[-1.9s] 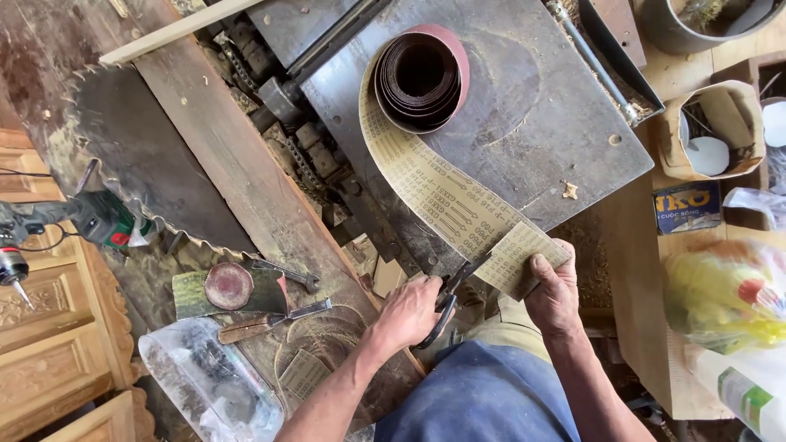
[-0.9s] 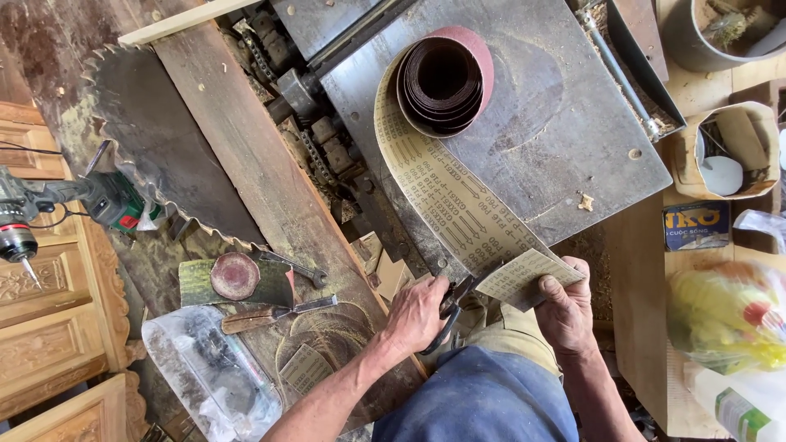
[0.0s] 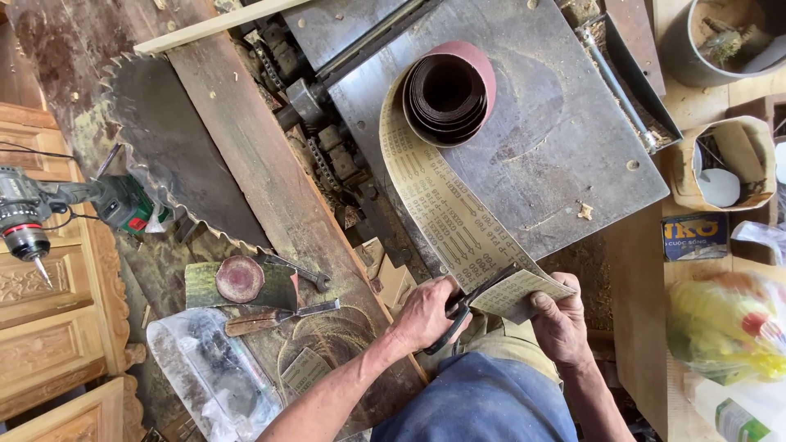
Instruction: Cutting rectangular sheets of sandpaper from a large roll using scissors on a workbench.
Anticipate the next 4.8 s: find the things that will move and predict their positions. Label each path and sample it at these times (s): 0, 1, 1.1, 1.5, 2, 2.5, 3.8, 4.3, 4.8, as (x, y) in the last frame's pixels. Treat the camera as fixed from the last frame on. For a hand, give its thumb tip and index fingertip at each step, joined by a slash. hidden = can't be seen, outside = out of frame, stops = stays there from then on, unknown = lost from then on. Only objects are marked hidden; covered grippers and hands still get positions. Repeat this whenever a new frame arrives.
black-handled scissors: (464, 303) (467, 303) (468, 304) (465, 309) (470, 301) (424, 314) (519, 202) (482, 78) (463, 225)
large sandpaper roll: (447, 96) (440, 97) (441, 98) (439, 99) (446, 100) (446, 100) (451, 107) (447, 166) (445, 207)
square sandpaper template piece: (521, 295) (518, 300) (519, 300) (514, 305) (505, 320) (489, 317) (503, 246) (516, 96) (529, 291)
left hand: (472, 308)/(456, 301) (474, 311)/(447, 303) (469, 313)/(444, 308) (469, 316)/(436, 315) (467, 306)/(461, 300) (447, 327)/(440, 321) (503, 226)/(490, 207) (499, 97)/(481, 84) (488, 257)/(483, 260)
right hand: (540, 298)/(552, 286) (536, 305)/(546, 291) (536, 306)/(547, 292) (533, 310)/(544, 302) (524, 324)/(529, 311) (541, 314)/(521, 307) (418, 291)/(419, 295) unknown

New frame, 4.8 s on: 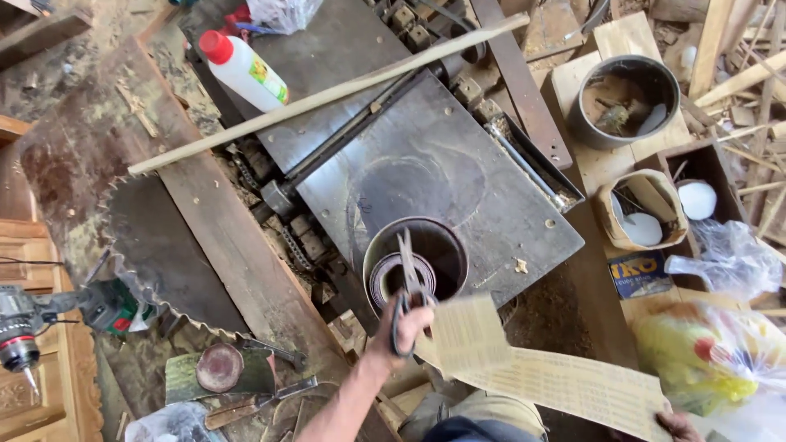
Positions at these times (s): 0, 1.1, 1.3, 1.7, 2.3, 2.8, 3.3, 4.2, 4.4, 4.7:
black-handled scissors: (409, 285) (409, 428) (420, 429) (440, 420) (402, 438) (426, 429) stops
large sandpaper roll: (411, 270) (381, 211) (387, 212) (386, 213) (368, 194) (365, 197) (365, 200) stops
square sandpaper template piece: (469, 334) (472, 424) (474, 426) (480, 425) (485, 404) (489, 410) (490, 410) (490, 417) stops
left hand: (432, 309)/(429, 313) (422, 421)/(416, 425) (428, 421)/(425, 430) (432, 428)/(428, 432) outside/(392, 437) outside/(410, 437) outside/(413, 425) outside/(411, 428) (427, 439)/(412, 429) (436, 436)/(418, 425)
right hand: (658, 424)/(643, 397) outside/(481, 419) outside/(482, 422) outside/(484, 419) (501, 430)/(500, 398) (503, 427)/(502, 397) (504, 428)/(502, 398) (505, 429)/(501, 406) (505, 427)/(503, 406) (502, 427)/(500, 413)

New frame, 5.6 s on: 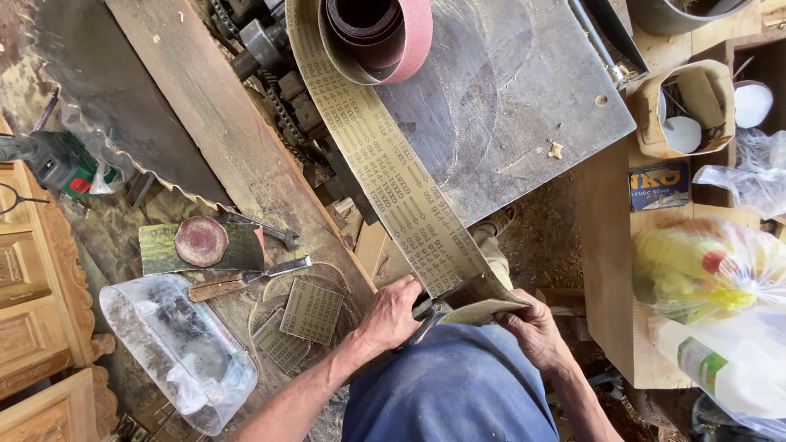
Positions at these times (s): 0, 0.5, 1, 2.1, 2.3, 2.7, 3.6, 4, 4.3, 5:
black-handled scissors: (435, 307) (430, 302) (442, 301) (206, 426) outside (258, 337) (388, 234) (400, 236) (404, 237) (395, 246)
large sandpaper roll: (372, 29) (379, 20) (391, 15) (324, 35) (324, 35) (377, 12) (374, 17) stops
square sandpaper template piece: (481, 312) (483, 314) (480, 313) (261, 356) (246, 367) (336, 309) (436, 253) (442, 254) (444, 254) (448, 252)
cut sandpaper sheet: hidden (493, 290) (506, 301) (319, 328) (293, 325) stops
left hand: (441, 315)/(418, 304) (444, 313)/(417, 302) (443, 300)/(426, 302) (199, 409)/(198, 409) (214, 413)/(212, 409) (287, 337)/(290, 328) (393, 256)/(386, 249) (397, 257)/(393, 248) (397, 252)/(392, 245) (395, 260)/(388, 257)
right hand: (499, 315)/(495, 306) (498, 316)/(491, 314) (492, 319)/(481, 321) (329, 334)/(321, 300) (337, 309)/(339, 299) (515, 228)/(477, 245) (472, 261)/(471, 241) (473, 261)/(472, 235) (473, 261)/(471, 235) (469, 259)/(480, 242)

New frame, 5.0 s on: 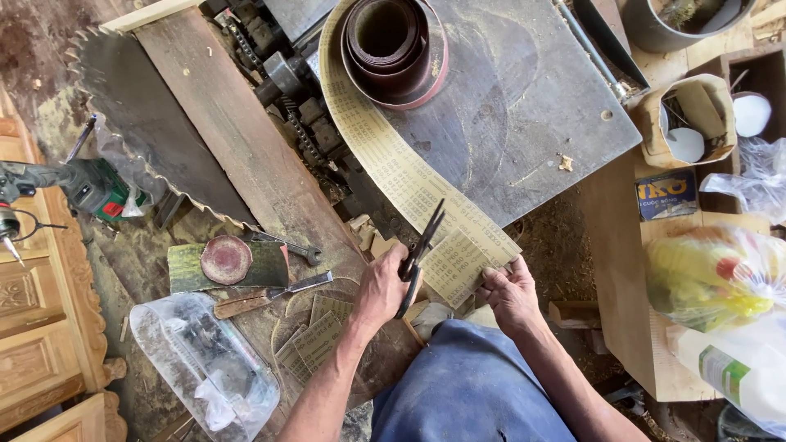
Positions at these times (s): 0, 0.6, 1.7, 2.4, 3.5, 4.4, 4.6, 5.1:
black-handled scissors: (414, 259) (413, 286) (423, 278) (435, 273) (440, 270) (450, 272) stops
square sandpaper template piece: (464, 264) (466, 270) (462, 282) (470, 278) (465, 281) (471, 291) stops
left hand: (415, 273)/(408, 269) (406, 305)/(398, 289) (414, 293)/(405, 282) (429, 287)/(415, 276) (438, 275)/(423, 279) (458, 276)/(430, 282) stops
right hand: (485, 270)/(495, 253) (488, 269)/(497, 247) (495, 273)/(501, 247) (502, 273)/(510, 252) (502, 278)/(505, 258) (507, 281)/(508, 260) (510, 283)/(510, 260) (506, 285)/(505, 269)

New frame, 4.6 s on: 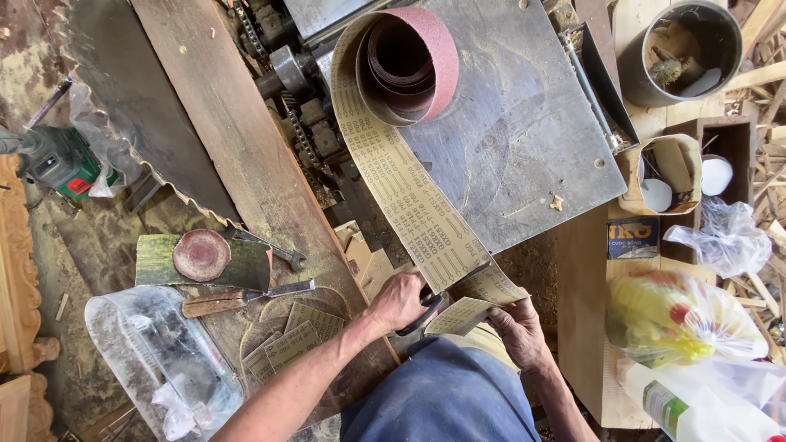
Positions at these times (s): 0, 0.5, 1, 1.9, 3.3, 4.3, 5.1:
black-handled scissors: (440, 296) (439, 292) (422, 306) outside (450, 294) (407, 328) (431, 321)
large sandpaper roll: (405, 64) (405, 65) (416, 60) (416, 60) (442, 81) (421, 75) (419, 78)
square sandpaper template piece: (459, 317) (457, 318) (470, 322) (246, 384) (487, 329) (476, 314) (472, 317)
cut sandpaper sheet: (494, 285) (488, 285) (516, 293) (293, 368) stops
left hand: (452, 305)/(416, 304) (447, 300)/(414, 303) (426, 310)/(426, 310) (200, 424)/(189, 424) (453, 318)/(449, 308) (398, 347)/(394, 338) (421, 339)/(414, 324)
right hand: (495, 312)/(497, 289) (491, 314)/(492, 298) (506, 320)/(513, 297) (428, 260)/(397, 281) (521, 331)/(523, 299) (509, 319)/(514, 300) (506, 321)/(514, 301)

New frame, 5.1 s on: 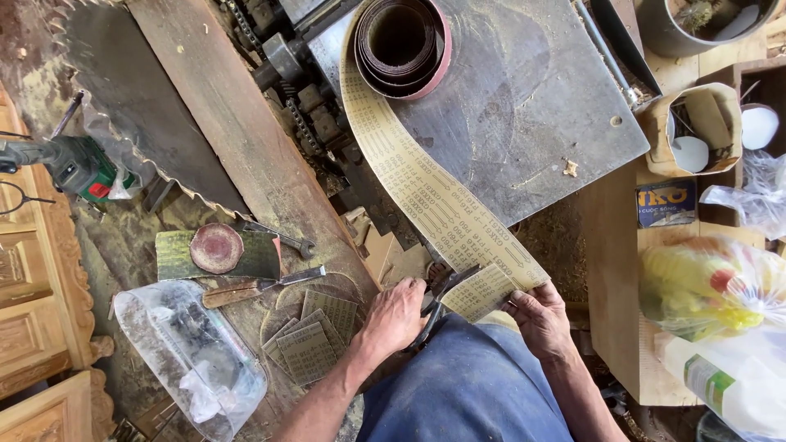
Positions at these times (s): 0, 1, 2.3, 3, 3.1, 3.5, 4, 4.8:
black-handled scissors: (436, 298) (435, 299) (435, 292) (438, 293) (441, 292) (443, 291) (457, 284) (154, 425)
square sandpaper template piece: (479, 292) (478, 293) (475, 296) (469, 302) (469, 301) (473, 300) (484, 298) (221, 370)
cut sandpaper sheet: hidden hidden hidden hidden hidden (495, 275) (499, 288) (291, 344)
left hand: (426, 317)/(419, 303) (426, 318)/(419, 303) (431, 296)/(419, 296) (431, 298)/(420, 298) (433, 298)/(422, 298) (451, 299)/(419, 298) (459, 292)/(436, 290) (199, 403)/(181, 403)
right hand: (514, 295)/(521, 274) (515, 296)/(521, 274) (512, 298)/(515, 284) (504, 305)/(499, 292) (503, 304)/(497, 290) (504, 303)/(498, 293) (509, 304)/(503, 292) (342, 319)/(333, 315)

